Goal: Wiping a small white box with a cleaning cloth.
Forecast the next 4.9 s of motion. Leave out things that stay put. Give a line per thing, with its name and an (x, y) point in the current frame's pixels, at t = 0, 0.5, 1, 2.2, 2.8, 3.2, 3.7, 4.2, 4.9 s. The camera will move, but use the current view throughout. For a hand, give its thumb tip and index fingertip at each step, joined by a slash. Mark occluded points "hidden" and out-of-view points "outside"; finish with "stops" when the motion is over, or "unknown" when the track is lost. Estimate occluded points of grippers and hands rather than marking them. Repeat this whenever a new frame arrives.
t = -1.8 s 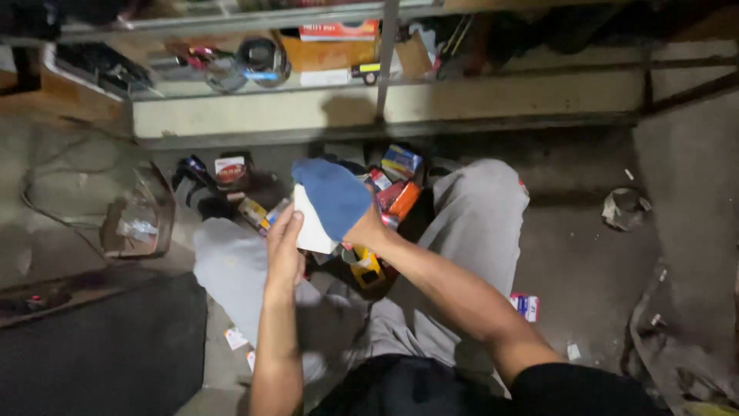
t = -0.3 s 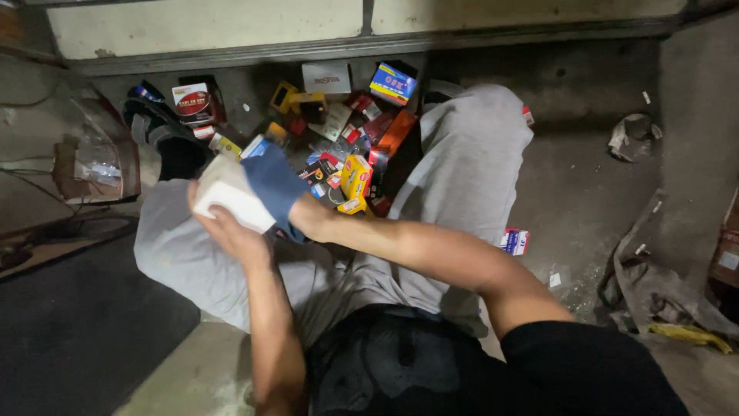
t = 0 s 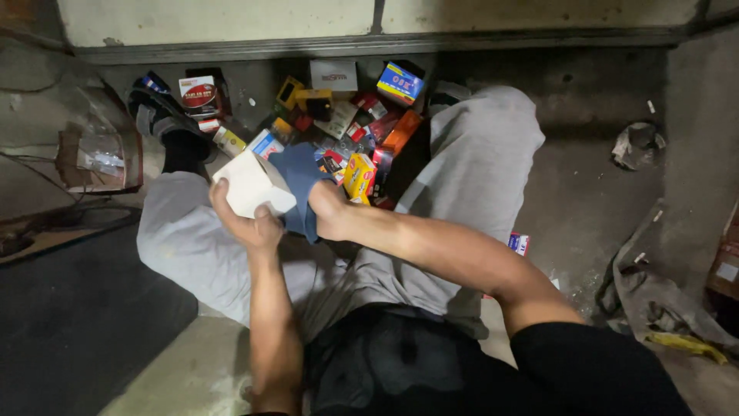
small white box: (253, 186) (254, 173) (258, 172) (294, 216) (311, 188) (284, 179) (334, 175) (312, 156) (302, 179)
blue cleaning cloth: (299, 185) (306, 163) (306, 169) (296, 175) (340, 166) (337, 141) (368, 120) (326, 209) (332, 162)
left hand: (261, 207)/(220, 182) (258, 184)/(216, 176) (254, 182)/(224, 174) (268, 187)/(274, 171) (321, 192)/(282, 149) (246, 171)/(279, 150) (320, 176)/(305, 142) (280, 163)/(290, 146) (289, 183)/(291, 158)
right hand: (281, 182)/(268, 190) (297, 160)/(285, 170) (296, 163)/(274, 169) (290, 189)/(290, 152) (348, 130)/(324, 135) (359, 133)/(333, 123) (369, 122)/(345, 122) (326, 168)/(312, 149) (339, 148)/(324, 145)

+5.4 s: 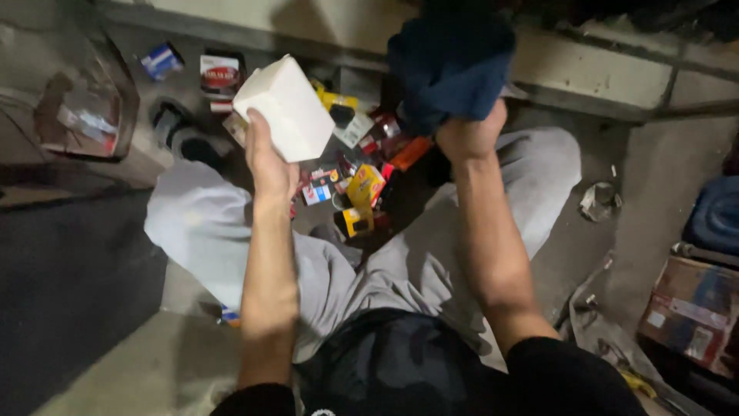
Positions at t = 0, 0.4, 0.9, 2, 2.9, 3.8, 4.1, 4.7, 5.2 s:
small white box: (285, 110) (379, 161) (372, 147) (357, 139) (380, 168) (349, 154) (354, 155) (383, 142) (341, 123)
blue cleaning cloth: (450, 64) (389, 108) (399, 119) (386, 118) (395, 147) (379, 152) (384, 141) (418, 136) (416, 111)
left hand: (251, 115)/(268, 93) (360, 139)/(366, 126) (381, 154)/(367, 117) (356, 140)/(324, 113) (384, 177)/(369, 135) (341, 144)/(338, 125) (336, 144)/(338, 123) (374, 149)/(362, 116) (334, 124)/(311, 96)
right hand: (484, 75)/(455, 42) (410, 134)/(403, 106) (393, 130)/(394, 119) (376, 140)/(376, 113) (395, 138)/(378, 128) (402, 158)/(384, 130) (373, 149)/(389, 102) (407, 142)/(400, 132) (462, 93)/(424, 80)

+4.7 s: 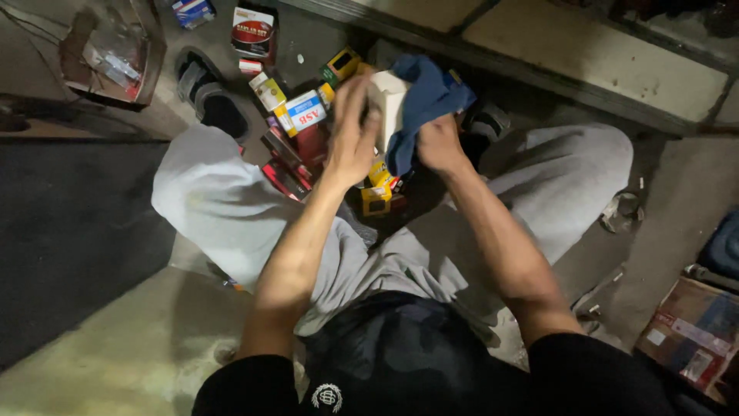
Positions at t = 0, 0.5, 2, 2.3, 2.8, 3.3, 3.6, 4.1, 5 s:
small white box: (387, 106) (342, 79) (409, 95) (389, 101) (351, 64) (385, 95) (401, 108) (417, 124) (360, 102)
blue cleaning cloth: (425, 102) (427, 73) (473, 69) (407, 85) (470, 71) (430, 92) (451, 83) (441, 97) (393, 111)
left hand: (376, 113)/(366, 73) (334, 80)/(308, 42) (409, 110)/(390, 56) (411, 107)/(381, 40) (340, 54)/(309, 33) (382, 101)/(362, 87) (383, 107)/(379, 88) (405, 135)/(392, 83) (343, 93)/(351, 82)
right hand: (412, 108)/(406, 95) (481, 57)/(441, 36) (480, 68)/(468, 52) (419, 106)/(406, 78) (517, 60)/(484, 36) (439, 93)/(436, 73) (461, 71)/(427, 72) (459, 84)/(443, 68) (405, 107)/(407, 84)

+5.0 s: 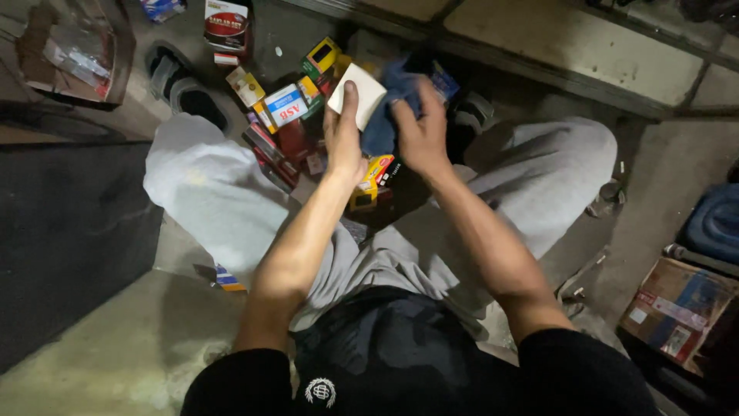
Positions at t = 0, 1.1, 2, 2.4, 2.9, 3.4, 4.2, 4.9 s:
small white box: (357, 97) (353, 154) (333, 89) (295, 60) (368, 93) (372, 111) (363, 129) (347, 107)
blue cleaning cloth: (390, 106) (373, 143) (387, 98) (356, 79) (391, 29) (392, 52) (402, 120) hidden
left hand: (339, 88)/(347, 78) (367, 128)/(365, 110) (323, 102)/(318, 73) (283, 81)/(295, 60) (347, 96)/(362, 80) (375, 109)/(339, 59) (366, 132)/(334, 86) (311, 89)/(309, 65)
right hand: (402, 102)/(404, 79) (374, 123)/(369, 109) (430, 53)/(400, 46) (374, 89)/(359, 76) (405, 46)/(395, 23) (407, 57)/(400, 51) (398, 103)/(371, 97) unknown

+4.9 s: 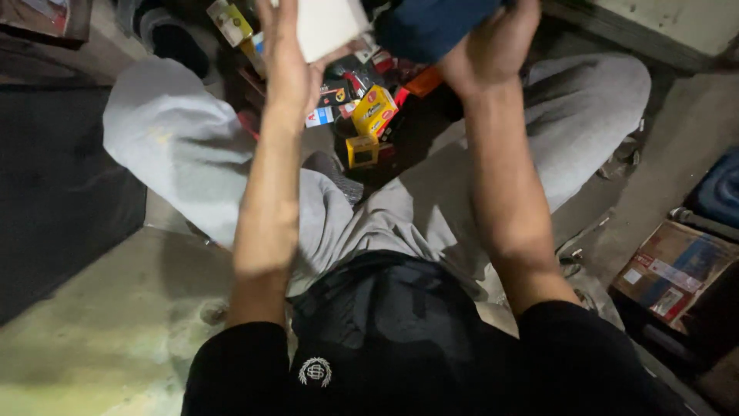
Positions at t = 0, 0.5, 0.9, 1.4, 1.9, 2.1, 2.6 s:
small white box: (330, 23) (399, 55) (384, 55) (352, 23) (326, 53) (319, 36) (302, 15)
blue cleaning cloth: hidden hidden (417, 10) (385, 65) (348, 4) (364, 14) outside
left hand: outside (406, 51)/outside (389, 62)/(374, 0) (309, 17)/outside (319, 53)/(319, 25) (317, 48)/(325, 31) (295, 22)/outside

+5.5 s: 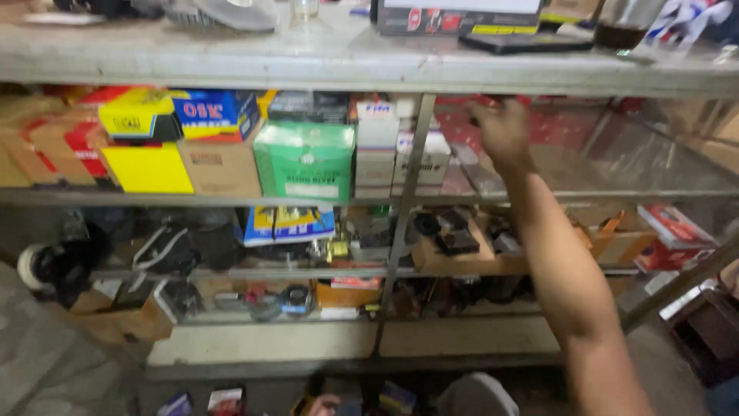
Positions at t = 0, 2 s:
right hand: (471, 108)/(475, 94) outside/(401, 414)

